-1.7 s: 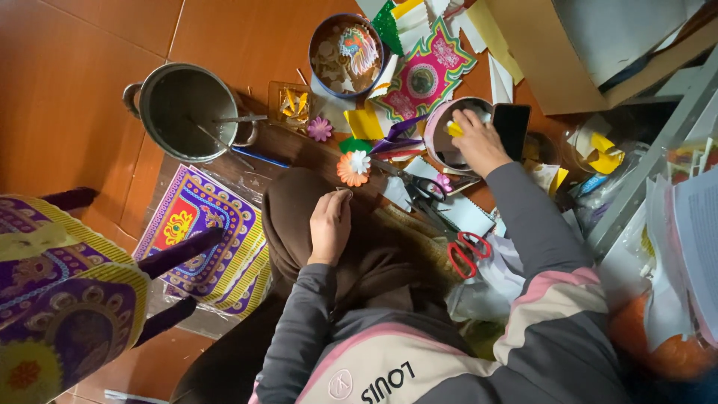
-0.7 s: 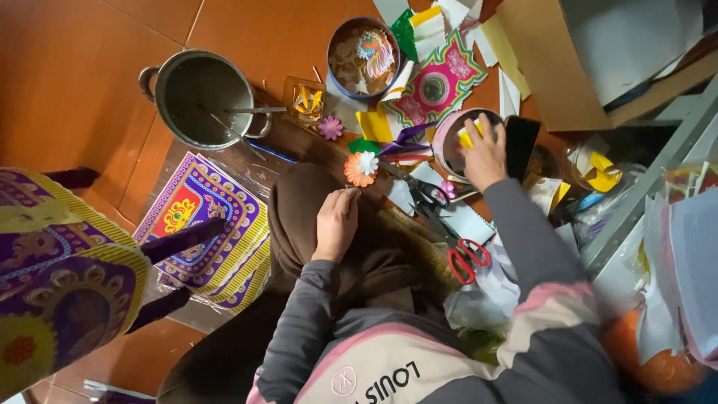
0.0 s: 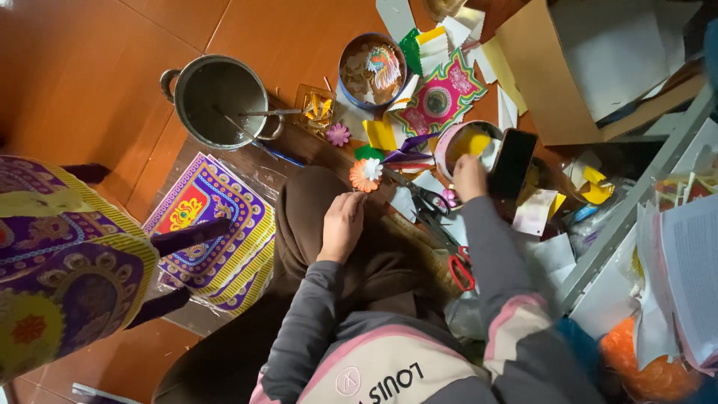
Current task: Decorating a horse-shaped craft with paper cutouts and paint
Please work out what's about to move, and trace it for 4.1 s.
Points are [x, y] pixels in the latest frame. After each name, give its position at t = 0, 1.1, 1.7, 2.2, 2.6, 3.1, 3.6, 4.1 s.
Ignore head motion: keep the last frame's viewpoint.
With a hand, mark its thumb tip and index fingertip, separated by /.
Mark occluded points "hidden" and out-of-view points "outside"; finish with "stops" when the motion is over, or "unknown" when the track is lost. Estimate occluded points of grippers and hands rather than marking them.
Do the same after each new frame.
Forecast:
paper eye cutout: hidden [180, 317] outside outside outside outside outside outside
paper eye cutout: hidden [165, 351] outside hidden hidden outside hidden hidden
left hand: [362, 200]/[365, 197] [194, 321]/[210, 322] outside outside outside outside outside unknown
right hand: [460, 164]/[461, 164] [180, 347]/[169, 351] outside unknown

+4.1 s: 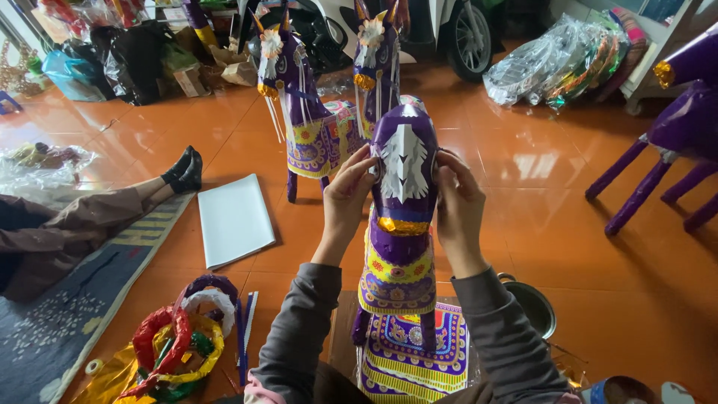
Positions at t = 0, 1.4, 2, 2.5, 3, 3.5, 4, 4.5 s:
left hand: [373, 175]/[374, 158] [337, 247]/[338, 230] [377, 358]/[381, 350] [408, 364]/[411, 359] [357, 349]/[360, 342] outside/[217, 397] outside outside
right hand: [442, 169]/[444, 154] [473, 262]/[471, 253] [525, 383]/[524, 388] outside [460, 342]/[464, 328] [454, 363]/[451, 356] [459, 367]/[458, 363] [460, 370]/[459, 369]

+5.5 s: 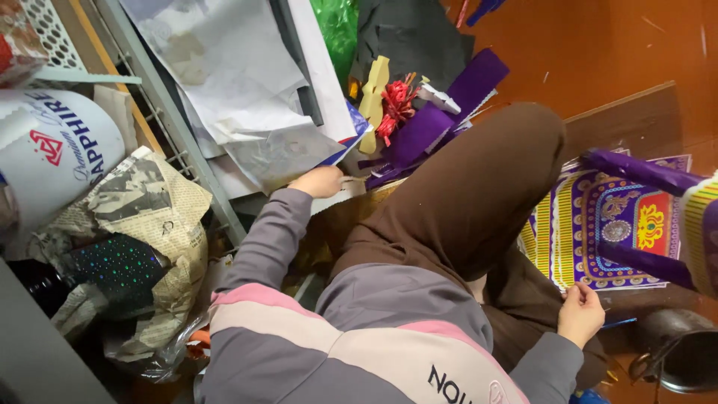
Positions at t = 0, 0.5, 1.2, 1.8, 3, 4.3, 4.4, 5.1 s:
yellow fringed paper mane strip: [342, 193] [471, 243] [462, 267] [483, 263] [582, 203] [574, 202] [573, 203] [565, 200]
narrow serrated paper strip: [352, 180] [465, 177] [484, 213] outside hidden hidden hidden hidden
thin glue applicator stick: hidden hidden hidden hidden [677, 342] [595, 241] [605, 237] [571, 243]
left hand: [335, 183]/[337, 184] [500, 241]/[494, 241] [490, 188]/[499, 205] outside [559, 224]/[555, 212] [545, 218]/[548, 208] [543, 218]/[547, 209] [539, 214]/[544, 207]
right hand: [575, 288]/[575, 283] [588, 302]/[574, 249] [508, 278]/[528, 252] [538, 283]/[546, 265] [656, 367]/[658, 360] [588, 269]/[600, 254] [595, 265]/[612, 250] [555, 276]/[578, 263]

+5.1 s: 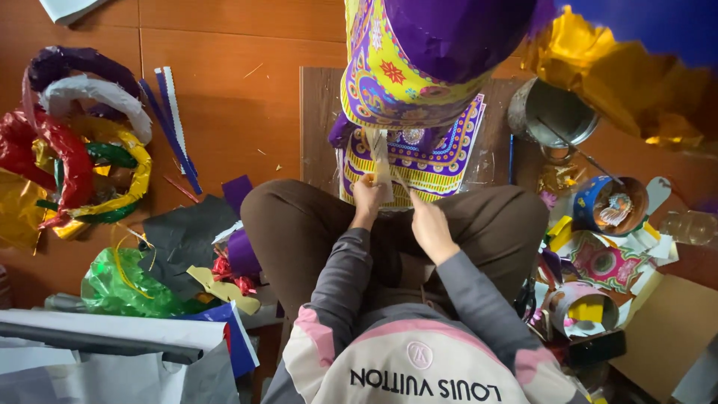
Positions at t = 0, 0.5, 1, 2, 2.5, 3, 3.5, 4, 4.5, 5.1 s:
yellow fringed paper mane strip: [378, 159] [375, 155] [376, 159] [391, 160] [391, 162] [390, 164] [387, 160] [379, 157] [376, 153] [439, 205]
thin glue applicator stick: [402, 183] [408, 208] [462, 220] [406, 177] [395, 159] [402, 185] [400, 192] [409, 216] [564, 169] [650, 188]
left hand: [381, 185]/[379, 176] [385, 183]/[374, 174] [384, 185]/[370, 172] [391, 175]/[378, 173] [384, 179]/[387, 178] [387, 178]/[389, 178] [383, 174]/[387, 174] [383, 178]/[381, 166] [374, 184]/[374, 174] [404, 182]/[407, 187]
right hand: [418, 214]/[414, 191] [428, 241]/[422, 226] [473, 240]/[467, 226] [423, 212]/[415, 194] [407, 187]/[401, 173] [417, 210]/[409, 190] [416, 219]/[408, 201] [426, 251]/[418, 234] [552, 193]/[549, 182] [480, 218]/[483, 229]

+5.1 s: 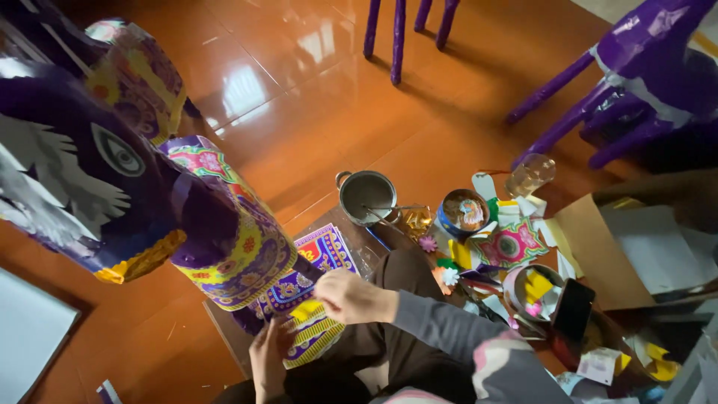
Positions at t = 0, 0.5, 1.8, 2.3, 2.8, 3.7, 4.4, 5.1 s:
purple paper horse with white forelock: [191, 208] [202, 220] [256, 261] [251, 252] [231, 278] stops
yellow fringed paper mane strip: [305, 311] [342, 298] [355, 286] [352, 299] [358, 285] [127, 208] [107, 129] [123, 148]
left hand: [279, 316]/[290, 316] [303, 255]/[298, 255] [297, 345]/[292, 332] [279, 357]/[275, 369] [294, 346]/[282, 331] outside outside outside
right hand: [325, 298]/[327, 303] [378, 289]/[377, 293] [390, 278]/[389, 279] [384, 275]/[386, 277] [416, 243]/[415, 236] [253, 95]/[243, 56] [216, 53]/[184, 41] [242, 105]/[229, 92]

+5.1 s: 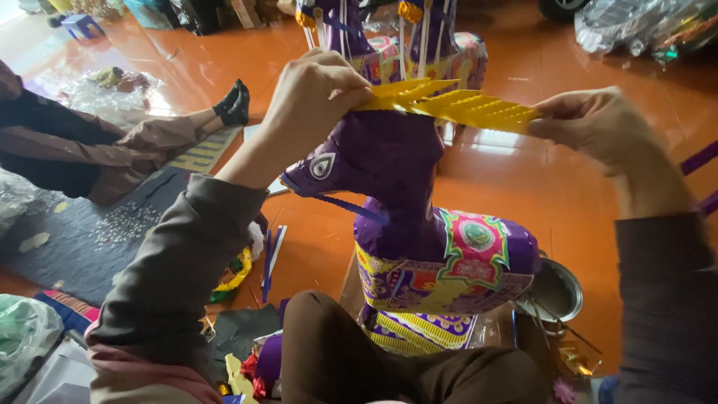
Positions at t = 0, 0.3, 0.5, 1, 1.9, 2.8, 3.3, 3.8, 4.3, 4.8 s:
yellow fringed paper mane strip: [449, 105] [434, 112] [424, 111] [429, 112] [417, 112] [419, 110] [418, 110] [417, 105] [399, 99] [374, 95]
left hand: [370, 93]/[370, 90] [369, 93]/[369, 94] [370, 93]/[368, 93] [366, 95]/[366, 92] [367, 95]/[364, 98] [366, 97]/[364, 96] [365, 99]/[365, 95] [362, 101]/[367, 95] [356, 67]/[354, 100] [351, 87]/[371, 70]
right hand: [531, 129]/[530, 115] [509, 153]/[507, 142] [484, 167]/[482, 160] [502, 146]/[501, 139] [437, 188]/[439, 177] [432, 198]/[431, 175] [437, 171]/[452, 135] [453, 182]/[454, 165] [438, 152]/[419, 147] [400, 108]/[367, 101]

